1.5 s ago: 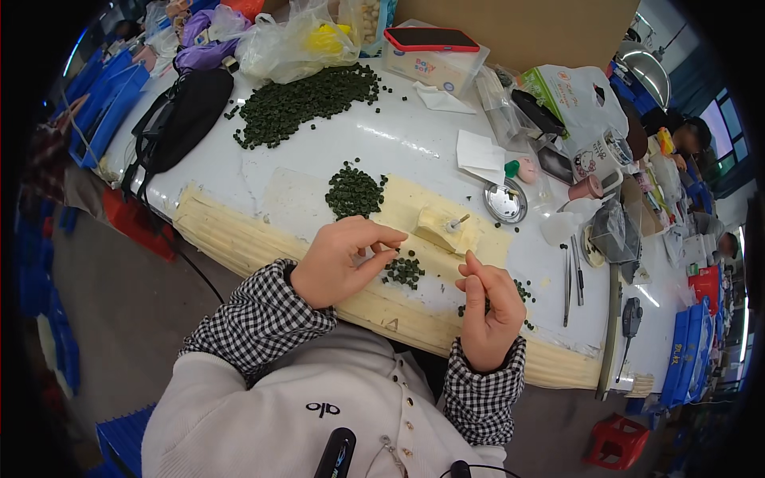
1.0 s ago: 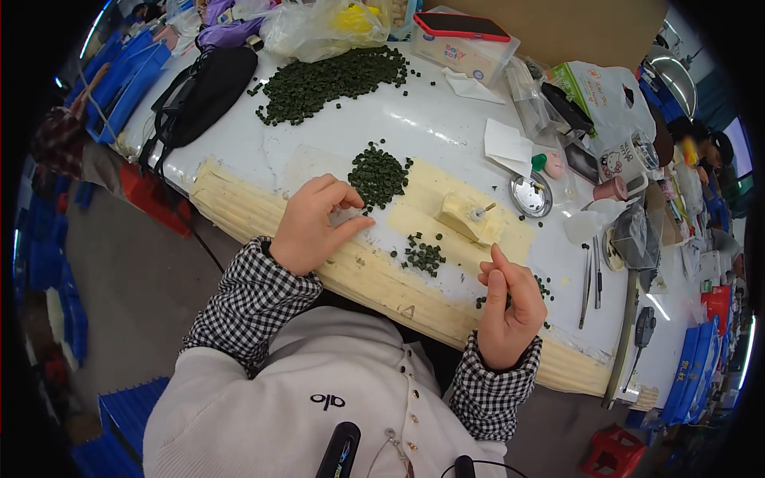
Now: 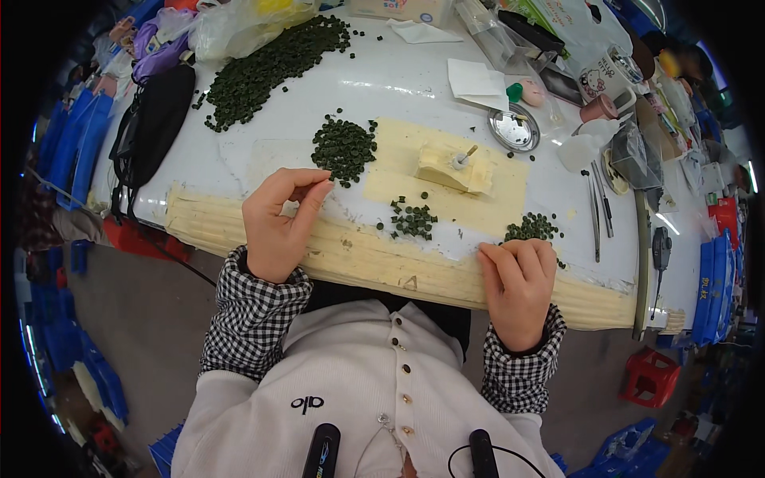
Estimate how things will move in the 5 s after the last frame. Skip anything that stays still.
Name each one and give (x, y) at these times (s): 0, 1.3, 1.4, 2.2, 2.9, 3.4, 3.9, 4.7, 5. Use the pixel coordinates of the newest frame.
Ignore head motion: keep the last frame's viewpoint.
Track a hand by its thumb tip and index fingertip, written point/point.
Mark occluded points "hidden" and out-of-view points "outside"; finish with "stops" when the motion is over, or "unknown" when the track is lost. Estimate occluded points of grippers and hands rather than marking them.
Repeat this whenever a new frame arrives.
small dark green bead: (330, 178) (460, 226) (460, 227) (457, 232) (451, 218) (449, 216) (447, 217) (442, 214) (436, 208)
small dark green disc: (480, 249) (468, 230) (467, 230) (461, 234) (455, 219) (453, 217) (451, 217) (445, 214) (439, 209)
left hand: (321, 187)/(322, 174) (446, 236)/(456, 217) (446, 236)/(455, 218) (444, 237)/(454, 224) (439, 229)/(446, 206) (436, 228)/(442, 209) (434, 226)/(442, 208) (428, 222)/(435, 203) (423, 216)/(429, 199)
right hand: (486, 257)/(492, 247) (471, 238)/(473, 219) (469, 237)/(472, 218) (464, 243)/(467, 220) (457, 243)/(456, 214) unknown

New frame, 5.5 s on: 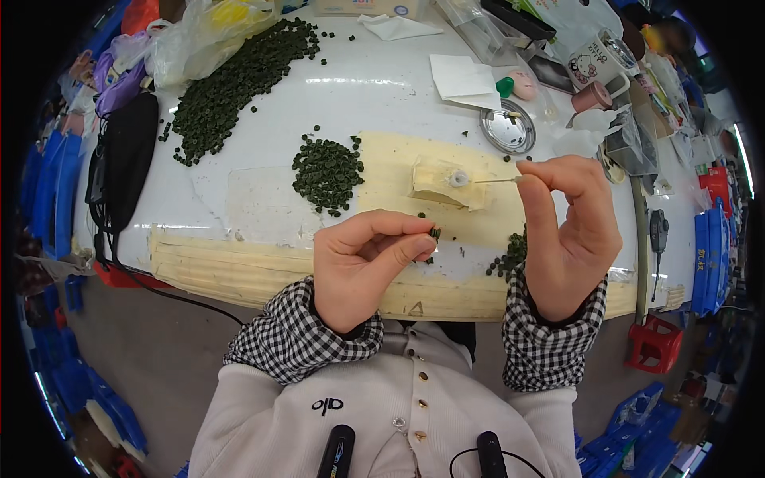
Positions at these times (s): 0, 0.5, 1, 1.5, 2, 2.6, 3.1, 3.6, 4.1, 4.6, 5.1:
needle applicator with wooden handle: (507, 180) (466, 221) (491, 188) (462, 168) stops
small dark green bead: (434, 233) (435, 234) (434, 235) (426, 225) (428, 226) (430, 228) (433, 233) (396, 250) hidden hidden hidden
small dark green disc: (438, 233) (439, 234) (438, 235) (431, 225) (432, 226) (433, 228) (437, 233) (400, 250) hidden hidden hidden
left hand: (421, 244)/(424, 221) (421, 246)/(425, 224) (420, 246)/(426, 224) (414, 236)/(420, 214) (417, 235)/(422, 217) (419, 236)/(424, 224) (420, 244)/(426, 226) (380, 258)/(388, 247) (342, 223)/(348, 211) (339, 213)/(336, 206) (330, 218)/(327, 212)
right hand: (511, 179)/(519, 169) (484, 202)/(476, 200) (501, 178)/(499, 177) (486, 193)/(486, 166) (450, 262)/(439, 222) (447, 264)/(435, 225) (449, 266)/(440, 227) (502, 278)/(500, 262) (496, 273)/(501, 267) (480, 275)/(484, 266) (484, 276)/(487, 263)

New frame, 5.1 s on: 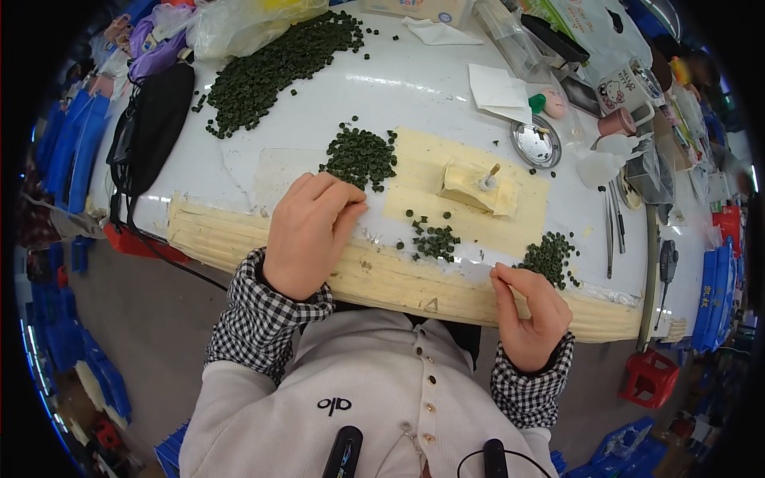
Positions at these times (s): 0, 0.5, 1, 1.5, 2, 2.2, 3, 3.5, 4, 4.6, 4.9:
small dark green bead: (362, 202) (351, 207) (369, 219) (467, 257) (468, 253) (467, 250) (471, 255) (467, 248) (462, 239) stops
small dark green disc: (495, 272) (492, 266) (493, 269) (495, 263) (475, 254) (474, 252) (477, 253) (471, 248) (467, 239) stops
left hand: (357, 206)/(355, 199) (347, 212)/(350, 197) (356, 225)/(366, 209) (450, 263)/(461, 247) (449, 263)/(462, 244) (450, 261)/(462, 241) (451, 265)/(463, 248) (450, 260)/(461, 240) (445, 250)/(458, 232) stops
right hand: (499, 280)/(504, 268) (496, 277)/(501, 263) (491, 279)/(492, 262) (491, 273)/(491, 252) (475, 261)/(479, 242) (474, 259)/(480, 240) (475, 261)/(481, 243) (469, 266)/(474, 236) (468, 269)/(471, 235) stops

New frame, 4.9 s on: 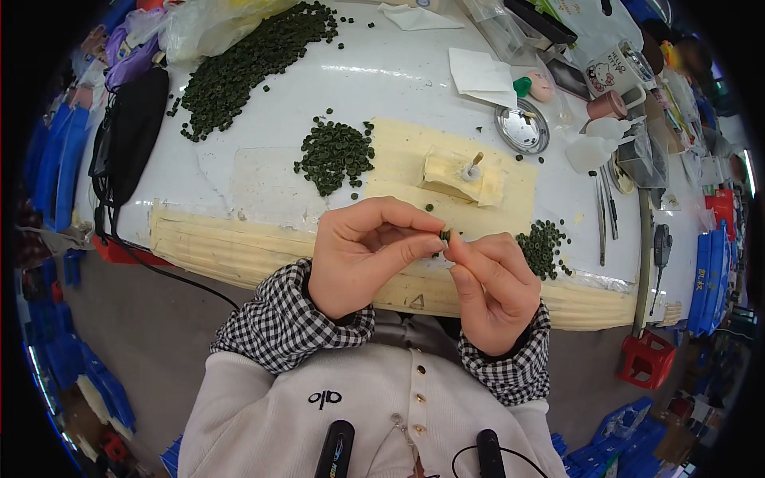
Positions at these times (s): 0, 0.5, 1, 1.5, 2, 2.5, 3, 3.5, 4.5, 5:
needle applicator with wooden handle: (476, 160) (476, 160) (475, 160) (470, 217) (464, 219) (489, 203) (480, 165) stops
small dark green bead: (443, 235) (440, 231) (438, 226) (438, 225) (438, 226) (436, 226) (431, 219) (432, 223) (437, 226) (428, 228)
small dark green disc: (447, 235) (445, 231) (441, 226) (441, 225) (442, 226) (440, 226) (435, 219) (437, 222) (441, 226) (431, 228)
left hand: (426, 246)/(437, 225) (424, 244)/(432, 223) (417, 236)/(426, 220) (420, 238)/(428, 219) (415, 237)/(424, 221) (417, 235)/(426, 220) (413, 230)/(421, 213) (415, 233)/(424, 217) (423, 236)/(431, 218) (407, 235)/(419, 220)
right hand: (449, 268)/(450, 233) (471, 250)/(477, 216) (480, 163)/(488, 154) (470, 210)/(476, 198) (462, 214)/(470, 205) (493, 190)/(497, 187) (499, 182)/(501, 160) (450, 258)/(440, 219) (450, 259)/(445, 221) (490, 249)/(491, 215)

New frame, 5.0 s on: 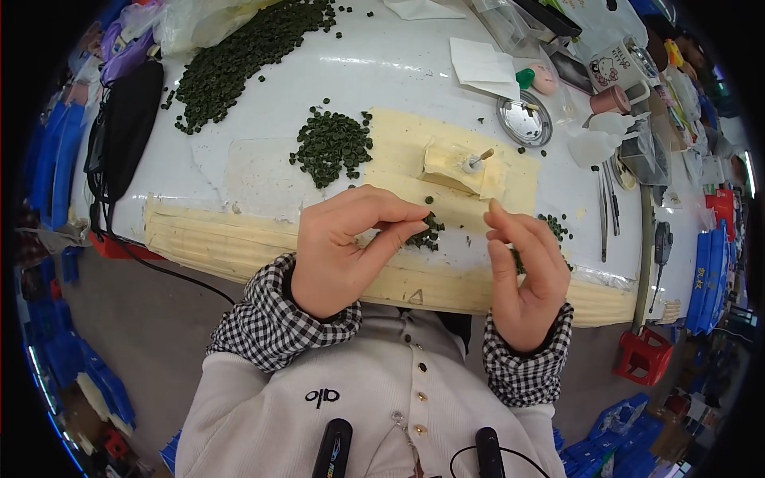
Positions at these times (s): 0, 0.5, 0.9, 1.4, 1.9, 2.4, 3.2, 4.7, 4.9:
small dark green bead: hidden hidden hidden hidden (459, 249) (442, 230) (441, 229) (448, 241) (442, 227)
small dark green disc: hidden hidden hidden hidden (481, 245) (482, 230) (480, 225) (455, 241) (447, 226)
left hand: (407, 228)/(419, 213) (356, 215)/(368, 199) (339, 193)/(346, 180) (350, 203)/(353, 195) (439, 251)/(457, 235) (430, 240)/(444, 217) (427, 239)/(439, 219) (426, 250)/(435, 233) (424, 242)/(433, 224)
right hand: (492, 244)/(494, 209) (503, 263)/(508, 250) (495, 259)/(496, 238) (495, 253)/(502, 243) (488, 248)/(476, 235) (495, 227)/(473, 221) (478, 237)/(477, 219) (452, 255)/(451, 221) (448, 253)/(449, 211)

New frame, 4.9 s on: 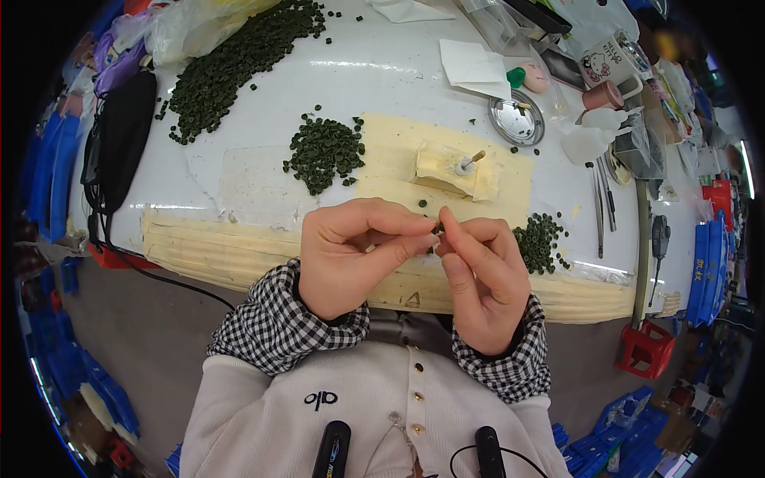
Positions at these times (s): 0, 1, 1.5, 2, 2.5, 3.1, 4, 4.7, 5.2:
needle applicator with wooden handle: (476, 158) (476, 158) (476, 158) (476, 158) (476, 158) (477, 206) (489, 185) (468, 155) (468, 155)
small dark green bead: (436, 229) (436, 225) (433, 223) (434, 228) (428, 216) stops
small dark green disc: (441, 228) (440, 225) (438, 223) (439, 228) (432, 216) stops
left hand: (419, 245)/(427, 227) (419, 238)/(427, 216) (417, 239)/(427, 215) (416, 238)/(428, 219) (414, 233)/(419, 211) (415, 231)/(422, 209) (415, 235)/(425, 211) (413, 230)/(419, 207) (411, 229)/(424, 211)
right hand: (443, 256)/(442, 213) (450, 258)/(445, 221) (448, 260)/(444, 224) (448, 263)/(441, 225) (510, 182)/(518, 149) (495, 195)/(503, 182) (499, 173)/(500, 170) (463, 230)/(458, 197) (446, 252)/(438, 213)

